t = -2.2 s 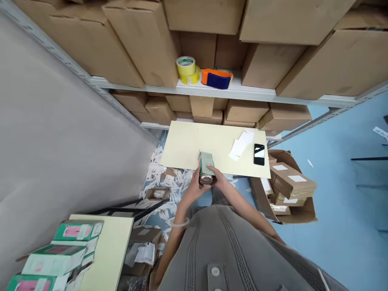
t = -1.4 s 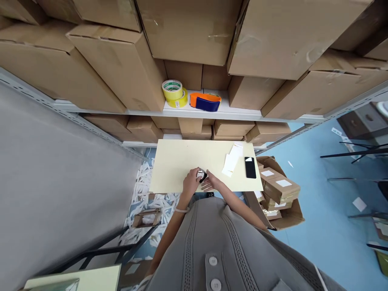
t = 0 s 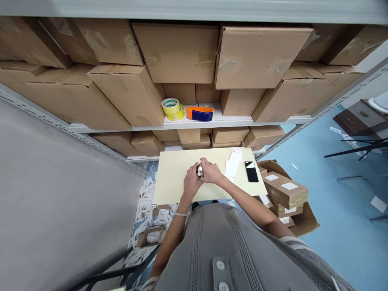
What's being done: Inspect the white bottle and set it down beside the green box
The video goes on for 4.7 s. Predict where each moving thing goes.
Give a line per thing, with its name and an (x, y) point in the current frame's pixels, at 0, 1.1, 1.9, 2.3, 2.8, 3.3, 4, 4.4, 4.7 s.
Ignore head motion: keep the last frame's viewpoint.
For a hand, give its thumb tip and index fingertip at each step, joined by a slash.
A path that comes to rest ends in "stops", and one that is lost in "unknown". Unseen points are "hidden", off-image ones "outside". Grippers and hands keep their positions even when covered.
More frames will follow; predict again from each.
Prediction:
white bottle with metal cap: (199, 171) (200, 175) (216, 175) (219, 176) (215, 169) (213, 153) (208, 148) (205, 146) (220, 153)
green box with pink picture: (199, 174) (197, 177) (186, 174) (181, 172) stops
left hand: (201, 179)/(198, 164) (197, 181)/(196, 176) unknown
right hand: (201, 176)/(200, 164) (202, 182)/(200, 169) (219, 175)/(223, 165) (224, 175)/(229, 168) (230, 161)/(231, 161) (227, 152)/(220, 143) (204, 163)/(208, 148) (216, 150)/(214, 137) (248, 125)/(237, 109)

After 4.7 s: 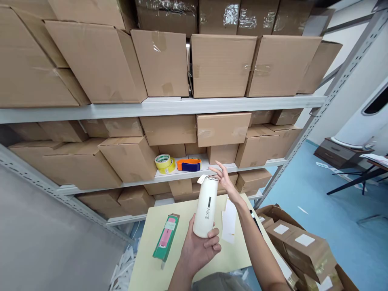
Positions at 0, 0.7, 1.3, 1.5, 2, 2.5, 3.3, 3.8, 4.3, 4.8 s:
white bottle with metal cap: (206, 207) (193, 203) (189, 186) (195, 186) (206, 180) (186, 177) (179, 122) (180, 141) (179, 154) (168, 180)
left hand: (198, 215)/(214, 225) (184, 217)/(171, 203) (169, 185)/(179, 189) (172, 181)/(187, 189) (182, 185)/(175, 169) (170, 173)/(172, 171) (165, 135)/(148, 110) (157, 142)/(175, 151) (162, 167)/(168, 161) (148, 185)/(152, 184)
right hand: (223, 178)/(215, 164) (210, 178)/(206, 183) (206, 183)/(211, 168) (205, 187)/(208, 172) (216, 178)/(214, 181) (206, 178)/(204, 170) (201, 107)/(195, 115) (192, 145)/(195, 119) (189, 145)/(196, 142) (187, 171)/(186, 156)

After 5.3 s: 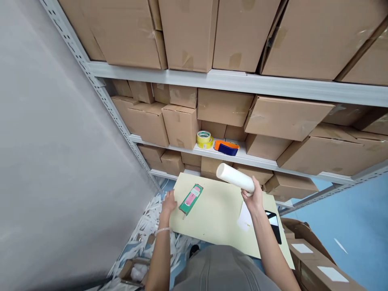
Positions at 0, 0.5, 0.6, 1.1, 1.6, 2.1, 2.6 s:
white bottle with metal cap: (236, 178) (246, 189) (246, 190) (240, 201) (224, 205) (214, 214) (206, 220)
green box with pink picture: (191, 199) (191, 199) (194, 191) (197, 186) (213, 203) (212, 211) (206, 212)
left hand: (178, 201)/(177, 189) (185, 207)/(184, 202) (185, 206)/(184, 203) (190, 202)/(191, 203) (207, 209)/(206, 210) (206, 216)/(209, 209) (211, 230)/(208, 214)
right hand: (252, 176)/(250, 182) (263, 189)/(262, 195) (264, 191)/(262, 195) (256, 199)/(256, 205) (232, 201)/(235, 199) (211, 219)/(210, 208) (208, 228)/(206, 214)

